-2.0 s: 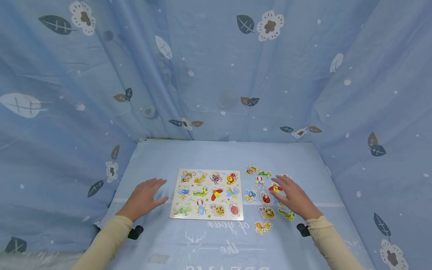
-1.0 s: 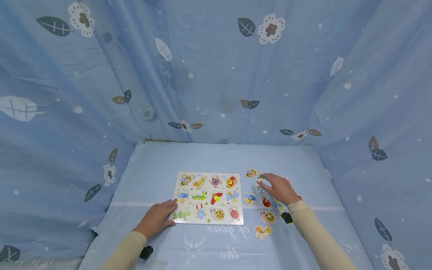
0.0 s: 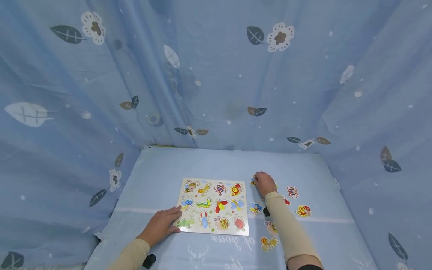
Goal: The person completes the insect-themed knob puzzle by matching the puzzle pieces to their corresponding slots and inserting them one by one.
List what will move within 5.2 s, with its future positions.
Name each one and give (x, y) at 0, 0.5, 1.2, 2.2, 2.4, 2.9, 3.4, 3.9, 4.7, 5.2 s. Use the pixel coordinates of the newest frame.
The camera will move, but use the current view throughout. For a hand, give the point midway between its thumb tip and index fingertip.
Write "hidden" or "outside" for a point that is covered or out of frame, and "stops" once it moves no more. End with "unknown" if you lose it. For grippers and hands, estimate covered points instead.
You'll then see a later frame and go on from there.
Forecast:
striped bee puzzle piece: (254, 181) (254, 181) (207, 183) (187, 187) (186, 187) (187, 186) stops
right hand: (253, 181) (252, 181) (205, 182) (185, 187) (185, 188) (185, 187) (199, 181) (239, 186) (262, 197) (262, 196)

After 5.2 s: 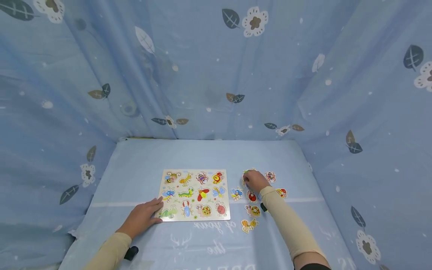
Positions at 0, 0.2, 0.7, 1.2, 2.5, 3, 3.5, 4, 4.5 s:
blue stag beetle puzzle piece with red pincers: (247, 184) (247, 183) (243, 183) (220, 187) (186, 209) stops
right hand: (243, 182) (243, 183) (239, 183) (217, 188) (183, 211) (183, 212) (183, 212) (183, 212) (193, 200)

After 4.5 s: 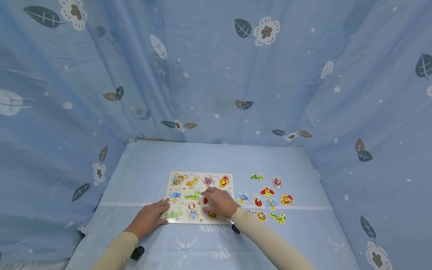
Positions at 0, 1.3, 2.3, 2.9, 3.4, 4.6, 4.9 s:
blue fly puzzle piece: (242, 198) (242, 198) (241, 197) (224, 189) (192, 192) (172, 196) (172, 196)
right hand: (200, 203) (238, 199) (239, 200) (223, 195) (193, 196) (171, 200) (171, 200)

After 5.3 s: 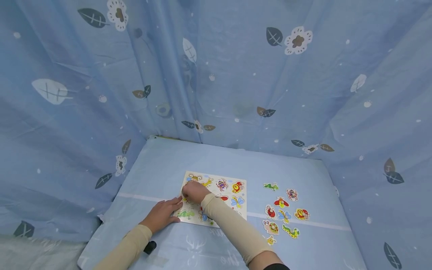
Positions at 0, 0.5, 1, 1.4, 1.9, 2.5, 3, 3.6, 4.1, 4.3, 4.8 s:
red ladybug puzzle piece: (271, 211) (271, 211) (271, 211) (271, 211) (271, 211) (271, 211) (270, 209) (250, 213) (239, 217) stops
right hand: (184, 198) (184, 197) (216, 192) (248, 197) (264, 207) (267, 213) (266, 213) (249, 215) (239, 218) stops

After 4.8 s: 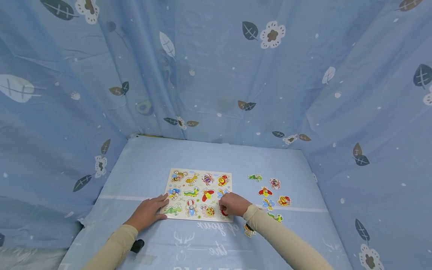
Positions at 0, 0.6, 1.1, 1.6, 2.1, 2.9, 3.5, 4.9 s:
red-winged yellow firefly puzzle piece: (265, 192) (265, 192) (265, 192) (265, 192) (265, 192) (264, 191) (258, 190) (207, 196)
right hand: (223, 212) (223, 212) (223, 212) (229, 204) (251, 194) (262, 193) (256, 192) (206, 196)

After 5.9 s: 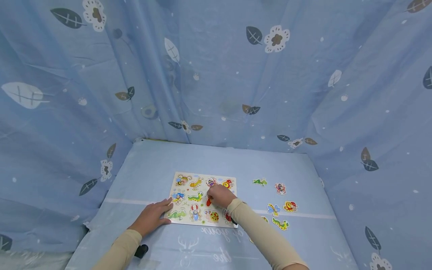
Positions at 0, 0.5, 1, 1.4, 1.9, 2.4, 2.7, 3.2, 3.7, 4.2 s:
green grasshopper puzzle piece: (260, 181) (260, 181) (260, 181) (260, 181) (258, 181) (256, 182) (241, 181) (208, 191) (183, 206) (172, 215)
right hand: (209, 200) (209, 200) (232, 188) (255, 184) (257, 184) (256, 184) (241, 183) (210, 193) (184, 207) (174, 216)

